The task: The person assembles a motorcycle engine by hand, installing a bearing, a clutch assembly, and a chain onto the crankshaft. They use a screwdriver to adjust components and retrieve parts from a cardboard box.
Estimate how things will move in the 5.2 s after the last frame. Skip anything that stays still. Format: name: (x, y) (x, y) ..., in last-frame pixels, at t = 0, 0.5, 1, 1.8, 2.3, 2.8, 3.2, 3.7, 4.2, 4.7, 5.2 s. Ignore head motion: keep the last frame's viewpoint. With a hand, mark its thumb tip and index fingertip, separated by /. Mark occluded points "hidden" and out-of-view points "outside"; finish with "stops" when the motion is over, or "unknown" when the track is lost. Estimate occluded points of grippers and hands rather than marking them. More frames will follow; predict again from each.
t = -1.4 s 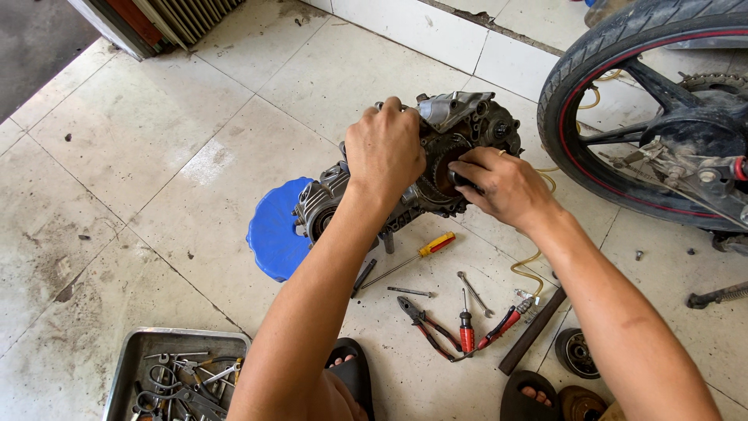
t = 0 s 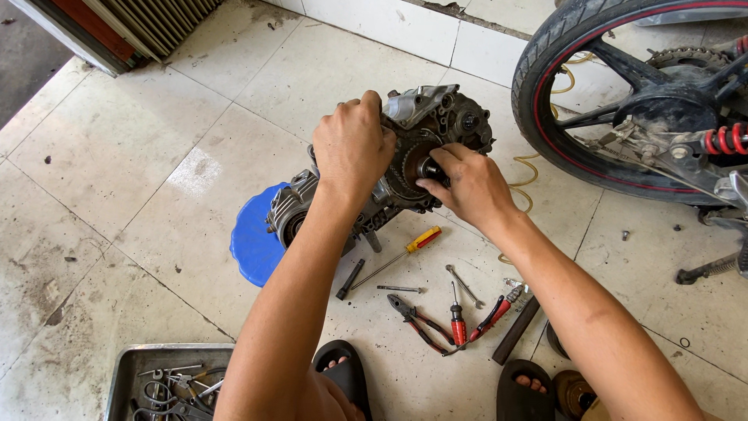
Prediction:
left hand: (376, 140)/(372, 126) (377, 148)/(365, 125) (373, 129)/(369, 116) (364, 140)/(363, 105) (361, 140)/(362, 109) (367, 129)/(384, 109) (377, 132)/(378, 125) (374, 132)/(368, 130) (383, 137)/(368, 123) (377, 143)/(380, 119) (379, 138)/(378, 119)
right hand: (424, 188)/(430, 161) (428, 189)/(424, 164) (416, 187)/(423, 157) (429, 195)/(434, 157) (421, 196)/(436, 140) (424, 187)/(431, 143) (436, 150)/(435, 143) (404, 181)/(428, 154) (418, 187)/(422, 161) (411, 188)/(436, 138) (411, 173)/(432, 160)

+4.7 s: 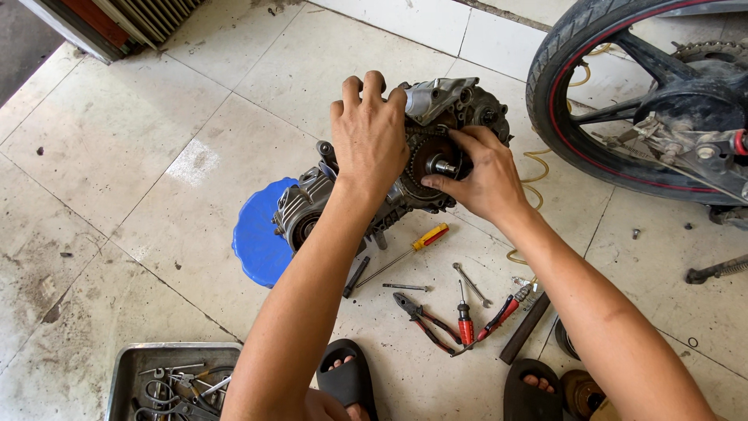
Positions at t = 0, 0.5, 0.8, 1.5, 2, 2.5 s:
dark metal chain loop: (416, 131) (418, 131) (416, 131) (412, 127) (411, 126) (402, 123)
left hand: (388, 139)/(393, 114) (391, 134)/(391, 113) (389, 139)/(391, 123) (383, 131)/(382, 109) (373, 130)/(379, 104) (361, 135)/(371, 96)
right hand: (424, 187)/(451, 135) (423, 172)/(446, 158) (424, 172)/(446, 156) (432, 182)/(445, 159) (419, 180)/(444, 157) (419, 183)/(444, 155)

